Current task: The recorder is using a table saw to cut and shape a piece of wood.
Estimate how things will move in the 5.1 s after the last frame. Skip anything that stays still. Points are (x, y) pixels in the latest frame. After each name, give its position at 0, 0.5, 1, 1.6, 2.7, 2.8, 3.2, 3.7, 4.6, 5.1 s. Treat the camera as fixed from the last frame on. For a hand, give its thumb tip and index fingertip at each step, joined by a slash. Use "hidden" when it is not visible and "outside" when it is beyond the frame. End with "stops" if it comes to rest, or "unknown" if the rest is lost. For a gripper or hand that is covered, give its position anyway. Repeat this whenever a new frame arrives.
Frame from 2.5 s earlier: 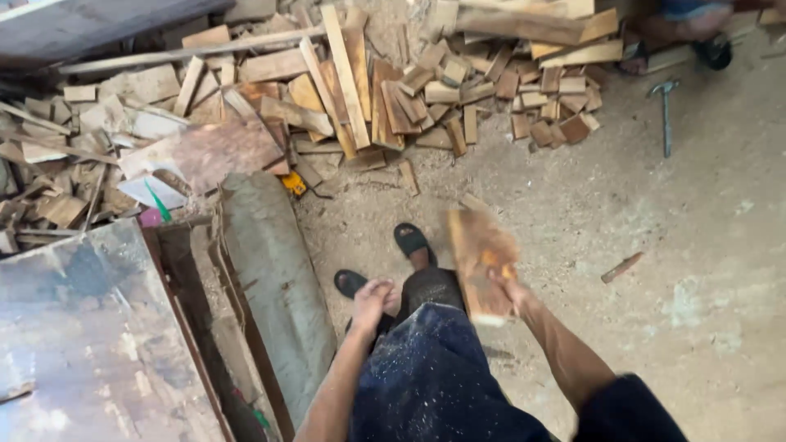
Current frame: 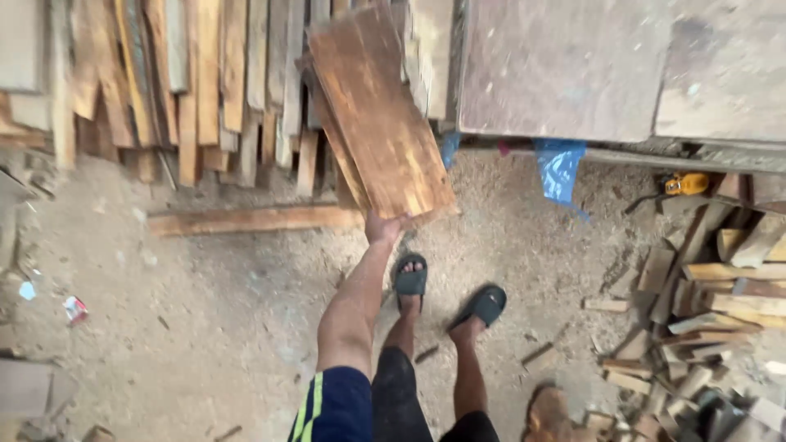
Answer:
wide orange-brown wooden board: (378, 113) (382, 83) (327, 299) (700, 395) outside outside outside outside outside outside
left hand: (414, 213)/(382, 202) (391, 180)/(380, 173) (348, 407)/(344, 385) outside outside outside outside outside outside outside

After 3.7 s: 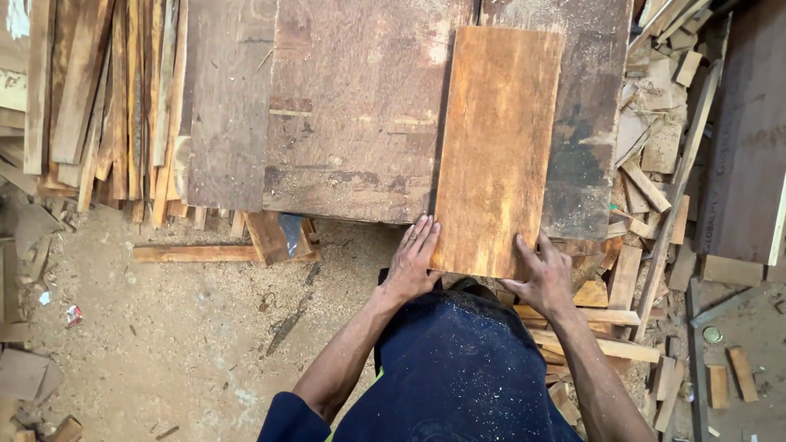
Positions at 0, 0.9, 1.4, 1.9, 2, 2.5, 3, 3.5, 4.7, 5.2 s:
wide orange-brown wooden board: (497, 152) (499, 137) (502, 128) (503, 122) (502, 141) (538, 209) (542, 197) (453, 194) (411, 157) (408, 140)
left hand: (442, 273)/(435, 224) (439, 252)/(437, 204) (445, 240)/(438, 189) (447, 238)/(439, 188) (452, 255)/(443, 207) (537, 320)/(531, 300) (460, 210)/(436, 165) (387, 288)/(346, 245) (391, 263)/(335, 233) (381, 251)/(328, 216)
right hand: (503, 285)/(519, 237) (504, 267)/(521, 218) (506, 255)/(525, 205) (504, 253)/(526, 203) (506, 268)/(530, 216) (598, 311)/(595, 311) (603, 278)/(613, 292) (551, 215)/(583, 181) (515, 141)/(511, 105) (512, 135)/(510, 98)

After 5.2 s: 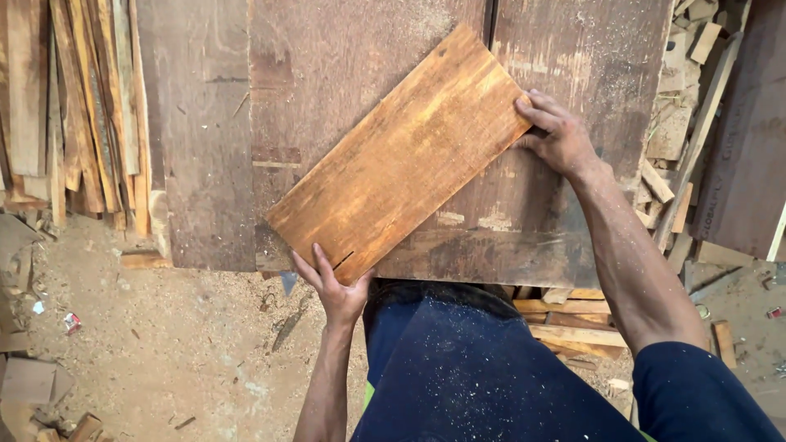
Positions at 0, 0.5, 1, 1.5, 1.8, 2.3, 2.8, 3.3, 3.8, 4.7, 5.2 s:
wide orange-brown wooden board: (400, 153) (403, 143) (406, 138) (406, 129) (408, 112) (409, 98) (404, 85) (408, 79) (395, 159) (412, 173) (429, 170)
triangular wood corner offcut: hidden hidden hidden hidden hidden hidden (520, 26) outside hidden hidden hidden
left hand: (375, 273)/(315, 246) (376, 263)/(316, 236) (382, 257)/(320, 231) (391, 239)/(319, 213) (391, 222)/(319, 196) (393, 208)/(320, 180) (394, 190)/(322, 161) (379, 145)/(315, 106) (376, 185)/(325, 152) (317, 271)/(341, 197) (320, 260)/(352, 188)
right hand: (519, 145)/(520, 102) (523, 129)/(522, 85) (527, 122)/(526, 78) (529, 109)/(528, 66) (536, 90)/(532, 49) (537, 79)/(536, 36) (537, 60)/(535, 16) outside (431, 285)/(448, 246) (361, 296)/(401, 251) (359, 286)/(406, 247)

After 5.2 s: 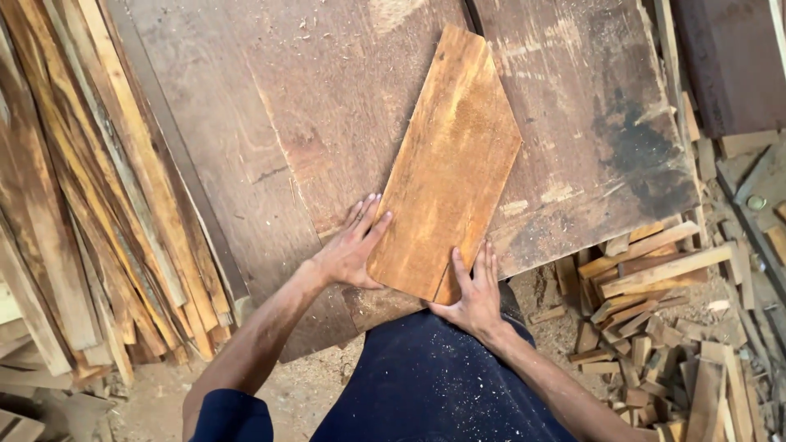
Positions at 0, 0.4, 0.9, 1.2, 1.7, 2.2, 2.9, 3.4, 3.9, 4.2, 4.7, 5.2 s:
wide orange-brown wooden board: (447, 168) (446, 153) (447, 162) (454, 153) (455, 144) (456, 149) (455, 126) (443, 139) (436, 126) (426, 118) (422, 104) (416, 84)
left hand: (384, 292)/(387, 213) (391, 287)/(390, 208) (392, 287)/(395, 214) (393, 283)/(397, 210) (404, 278)/(403, 198) (418, 287)/(412, 211) (420, 264)/(409, 187) (416, 261)/(399, 189) (404, 246)/(388, 172) (401, 241)/(386, 165) (398, 232)/(381, 155) (398, 221)/(375, 138)
right hand: (430, 304)/(457, 246) (434, 298)/(459, 238) (438, 299)/(461, 239) (438, 300)/(462, 239) (450, 287)/(467, 223) (465, 290)/(476, 229) (469, 270)/(481, 210) (465, 258)/(479, 216) (455, 240)/(472, 197) (453, 233)/(468, 190) (446, 229)/(461, 182) (445, 216)/(460, 165)

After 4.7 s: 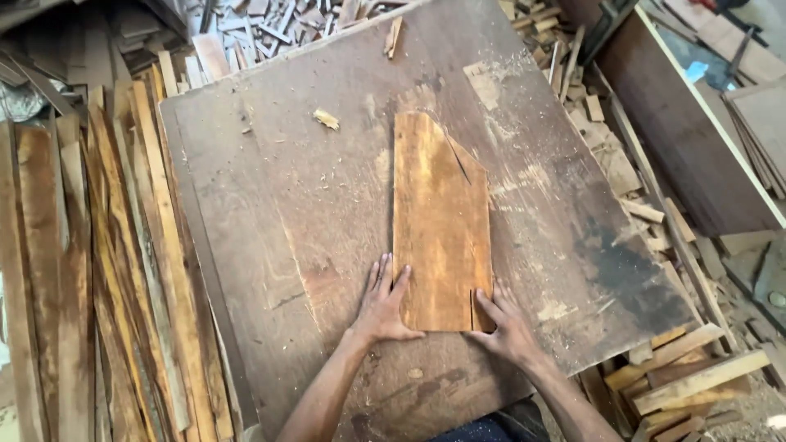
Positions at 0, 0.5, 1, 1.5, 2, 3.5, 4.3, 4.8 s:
wide orange-brown wooden board: (441, 225) (435, 209) (428, 189) (446, 240) (474, 259) (472, 253) (469, 234) (464, 237)
left hand: (424, 339)/(408, 266) (425, 328)/(402, 252) (418, 301)/(395, 231) (428, 354)/(412, 286) (462, 384)/(446, 314) (487, 374)/(463, 307) (494, 353)/(464, 290) (491, 347)/(455, 284)
right hand: (471, 336)/(480, 290) (469, 322)/(478, 274) (460, 293)/(470, 249) (478, 353)/(488, 316) (512, 381)/(518, 340) (531, 361)/(529, 320) (536, 335)/(531, 296) (535, 330)/(529, 290)

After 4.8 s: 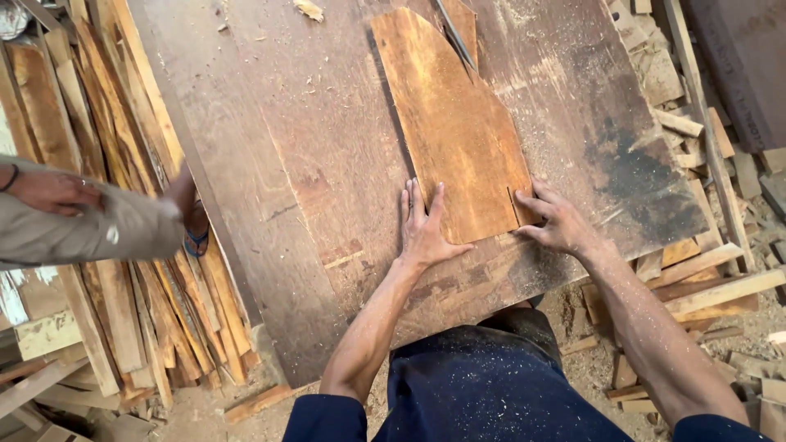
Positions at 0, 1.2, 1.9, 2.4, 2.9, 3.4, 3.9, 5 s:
wide orange-brown wooden board: (452, 133) (613, 244) (613, 218) (604, 159) outside (595, 161) (578, 152) (531, 83)
narrow wedge-shaped wood offcut: (462, 27) (462, 27) (462, 27) (462, 27) outside hidden hidden hidden
left hand: (471, 247)/(438, 183) (584, 332)/(528, 264) (634, 338)/(588, 300) (471, 386)/(451, 388) (448, 385)/(435, 387) (522, 338)/(494, 322) (601, 291)/(562, 243) (577, 225)/(531, 186)
right hand: (519, 233)/(517, 193) (594, 332)/(593, 314) (681, 284)/(680, 295) (672, 219)/(658, 234) (641, 37)/(633, 62) (634, 240)/(636, 252) (599, 293)/(625, 217) (564, 227)/(574, 161)

